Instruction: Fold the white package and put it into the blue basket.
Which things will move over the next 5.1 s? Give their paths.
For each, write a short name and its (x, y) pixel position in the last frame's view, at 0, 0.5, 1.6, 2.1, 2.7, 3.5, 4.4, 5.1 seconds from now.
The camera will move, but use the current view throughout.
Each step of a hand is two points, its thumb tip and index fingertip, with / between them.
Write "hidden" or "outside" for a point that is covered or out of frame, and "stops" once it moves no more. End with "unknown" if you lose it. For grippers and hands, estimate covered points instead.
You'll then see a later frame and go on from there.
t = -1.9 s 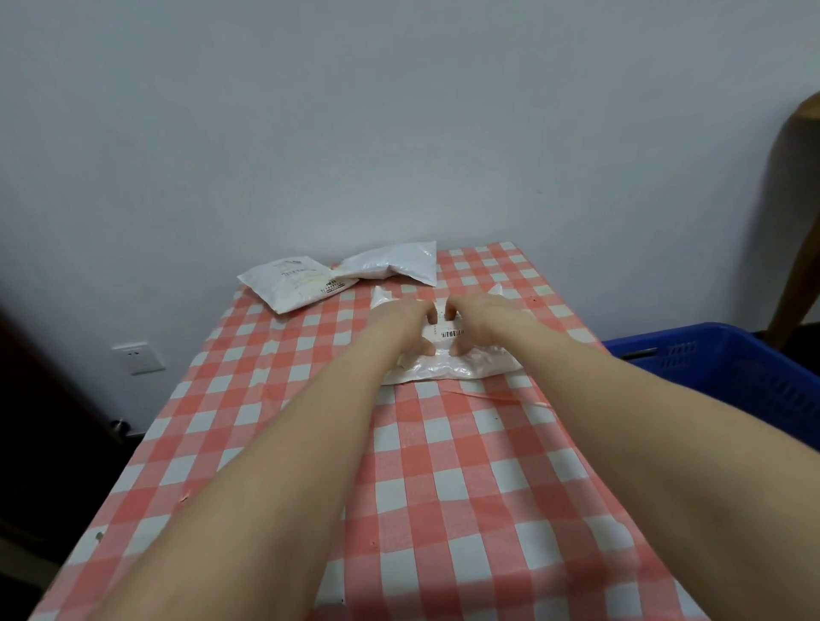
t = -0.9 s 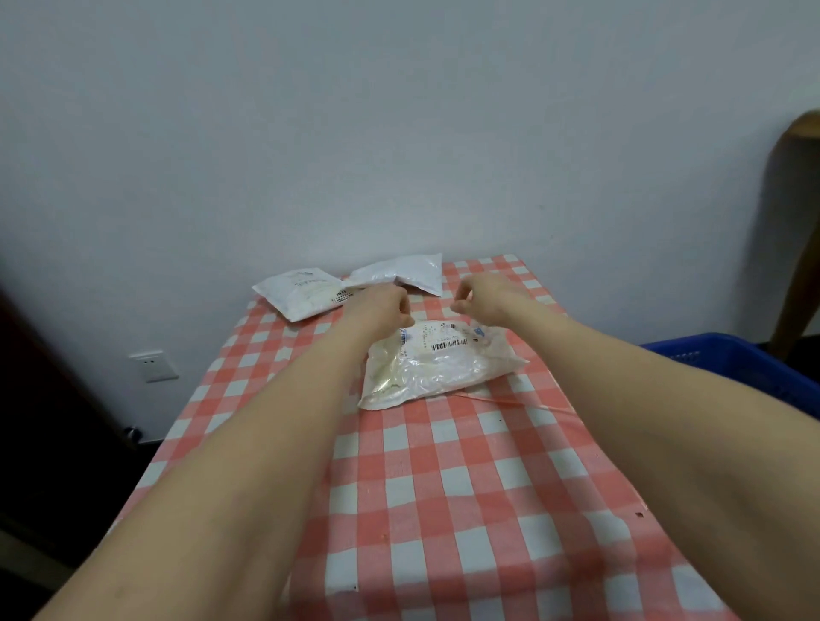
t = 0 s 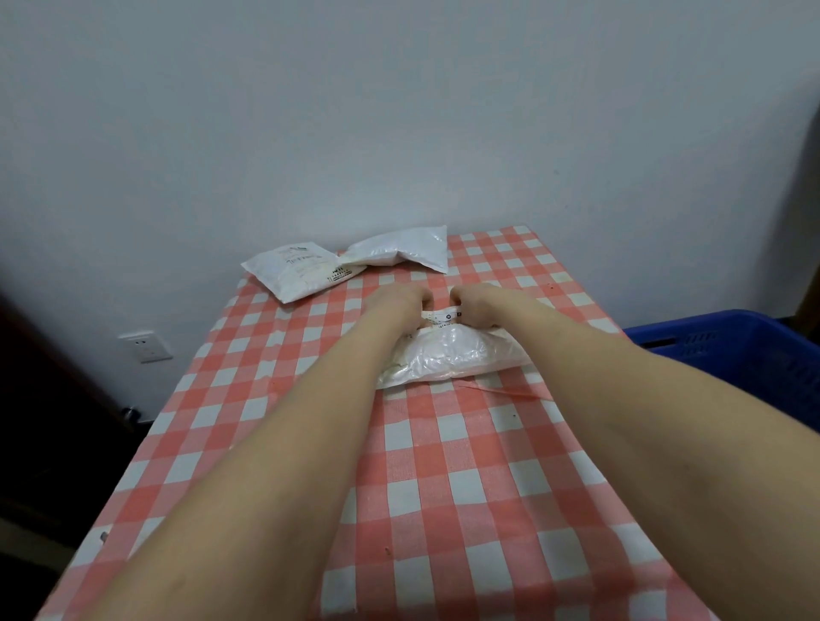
left hand: (425, 318)/(426, 304) (413, 309)/(410, 283) (437, 354)/(418, 330) (430, 381)/(429, 364) (434, 338)/(428, 295) (410, 279)/(410, 273) (427, 273)/(421, 285) (415, 307)/(424, 283)
right hand: (453, 320)/(455, 301) (455, 298)/(457, 265) (458, 336)/(470, 301) (475, 372)/(479, 356) (466, 316)/(473, 285) (503, 262)/(503, 241) (500, 268)/(492, 270) (422, 301)/(425, 286)

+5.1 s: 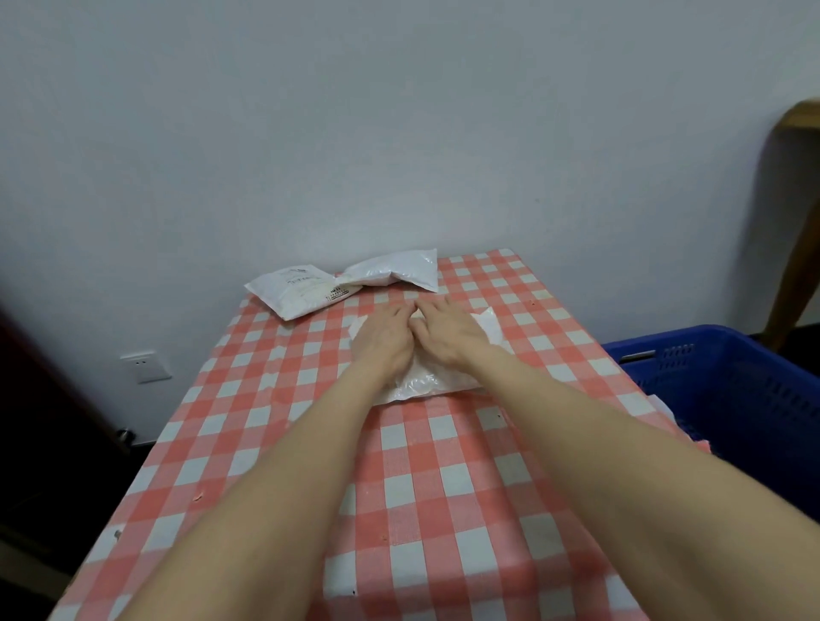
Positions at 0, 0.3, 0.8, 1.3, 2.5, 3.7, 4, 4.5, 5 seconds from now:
left hand: (407, 321)/(416, 300) (412, 333)/(414, 313) (413, 335)/(414, 316) (411, 338)/(411, 319) (413, 334)/(411, 317) (413, 343)/(411, 319) (413, 344)/(411, 320) (414, 341)/(411, 319) (434, 332)/(434, 313)
right hand: (414, 316)/(416, 303) (417, 331)/(425, 315) (415, 331)/(435, 317) (414, 332)/(446, 317) (417, 329)/(442, 313) (427, 341)/(423, 320) (428, 342)/(425, 319) (432, 332)/(427, 316) (443, 331)/(447, 319)

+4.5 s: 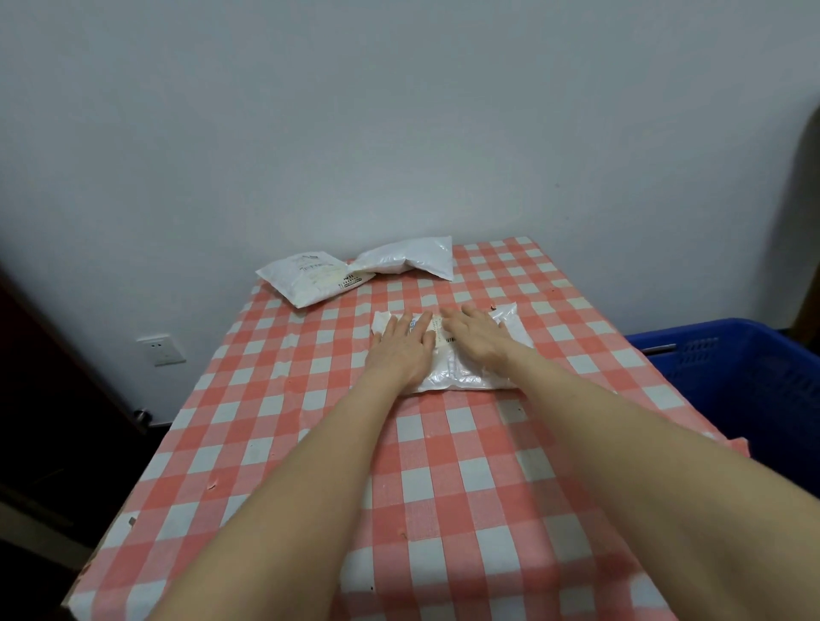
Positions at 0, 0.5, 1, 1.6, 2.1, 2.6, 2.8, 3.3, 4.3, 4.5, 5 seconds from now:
white plastic package with printed label: (448, 348) (453, 346) (451, 351) (449, 346) (449, 351) (449, 352) (451, 351) (451, 347) (452, 346) (458, 348) (469, 339)
left hand: (428, 330)/(425, 308) (449, 320)/(449, 301) (448, 327)/(449, 309) (426, 316)/(419, 293) (438, 330)/(433, 307) (438, 331)/(431, 308) (437, 330)/(432, 308) (437, 319)/(438, 301) (432, 315)/(424, 297) (402, 310)/(373, 294) (419, 304)/(388, 300)
right hand: (447, 321)/(442, 304) (458, 320)/(462, 308) (458, 331)/(461, 310) (469, 313)/(471, 287) (457, 330)/(464, 307) (456, 332)/(463, 307) (456, 331)/(463, 308) (455, 323)/(459, 304) (458, 320)/(469, 296) (495, 315)/(536, 292) (527, 330)/(528, 329)

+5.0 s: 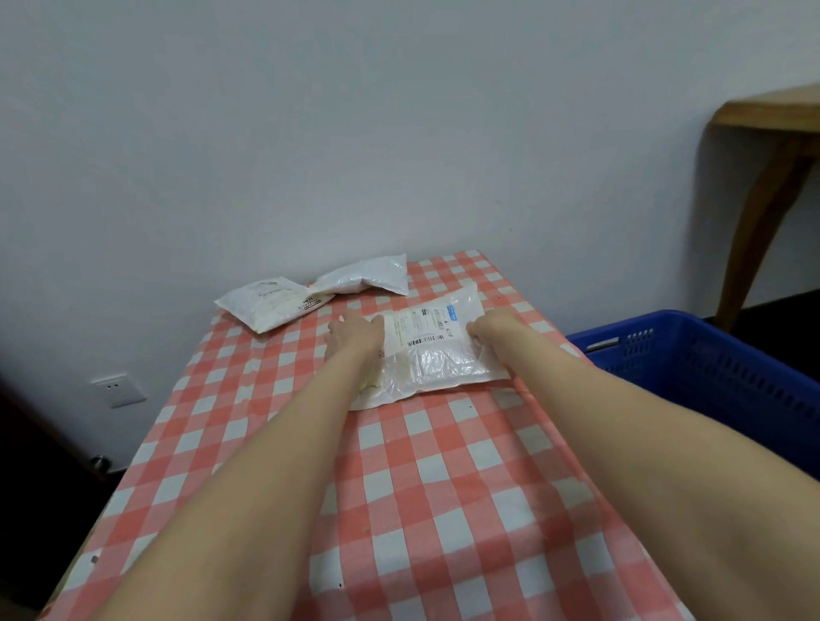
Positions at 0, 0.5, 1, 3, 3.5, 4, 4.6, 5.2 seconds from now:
white plastic package with printed label: (420, 346) (463, 308) (541, 280) (719, 553) (689, 538) (689, 538) hidden hidden
left hand: (374, 318)/(345, 317) (432, 279)/(395, 291) (492, 261)/(477, 271) unknown
right hand: (475, 334)/(475, 332) (528, 296)/(523, 294) (589, 287)/(587, 308) (739, 457)/(726, 452) (694, 448)/(696, 450) (640, 358)/(645, 346) (495, 290)/(509, 276) (394, 286)/(407, 272)

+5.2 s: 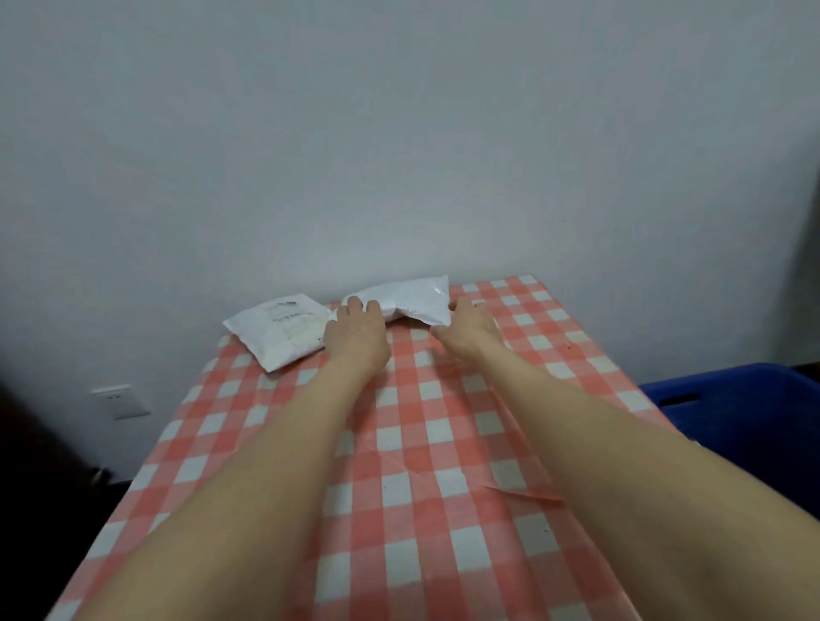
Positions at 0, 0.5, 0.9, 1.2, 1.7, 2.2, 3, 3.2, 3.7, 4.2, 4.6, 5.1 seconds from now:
plain glossy white package: (400, 300) (406, 299) (426, 290) (451, 344) (454, 401) (451, 399) (459, 415) stops
left hand: (371, 332)/(369, 308) (352, 309)/(365, 297) (354, 307)/(370, 300) (379, 369)/(379, 363) (443, 455)/(422, 409) (430, 444)/(425, 424) (436, 425)/(426, 388) (443, 447)/(430, 407) (443, 426)/(435, 401) (423, 384)/(416, 386) (429, 417)/(430, 395) (430, 410)/(429, 398)
right hand: (438, 325)/(454, 305) (434, 303)/(451, 292) (478, 304)/(482, 273) (511, 367)/(509, 314) (469, 431)/(472, 388) (476, 446)/(484, 424) (471, 415)/(469, 380) (470, 436)/(465, 394) (472, 416)/(466, 397) (465, 366)/(478, 366) (471, 403)/(460, 387) (467, 397)/(465, 394)

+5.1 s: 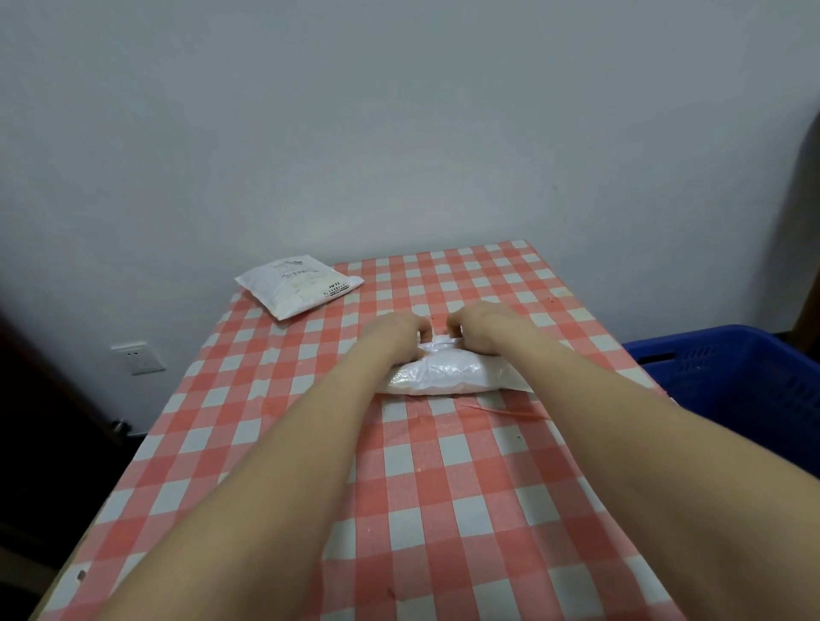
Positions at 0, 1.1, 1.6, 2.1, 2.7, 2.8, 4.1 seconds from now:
left hand: (424, 350)/(423, 341) (432, 381)/(426, 365) (429, 396)/(420, 375) (423, 400)/(423, 387) (434, 352)/(426, 330) (431, 351)/(426, 334) (362, 319)/(364, 311)
right hand: (457, 339)/(455, 337) (463, 380)/(469, 365) (474, 385)/(478, 357) (499, 372)/(488, 382) (459, 349)/(453, 327) (462, 348)/(455, 330) (495, 307)/(501, 317)

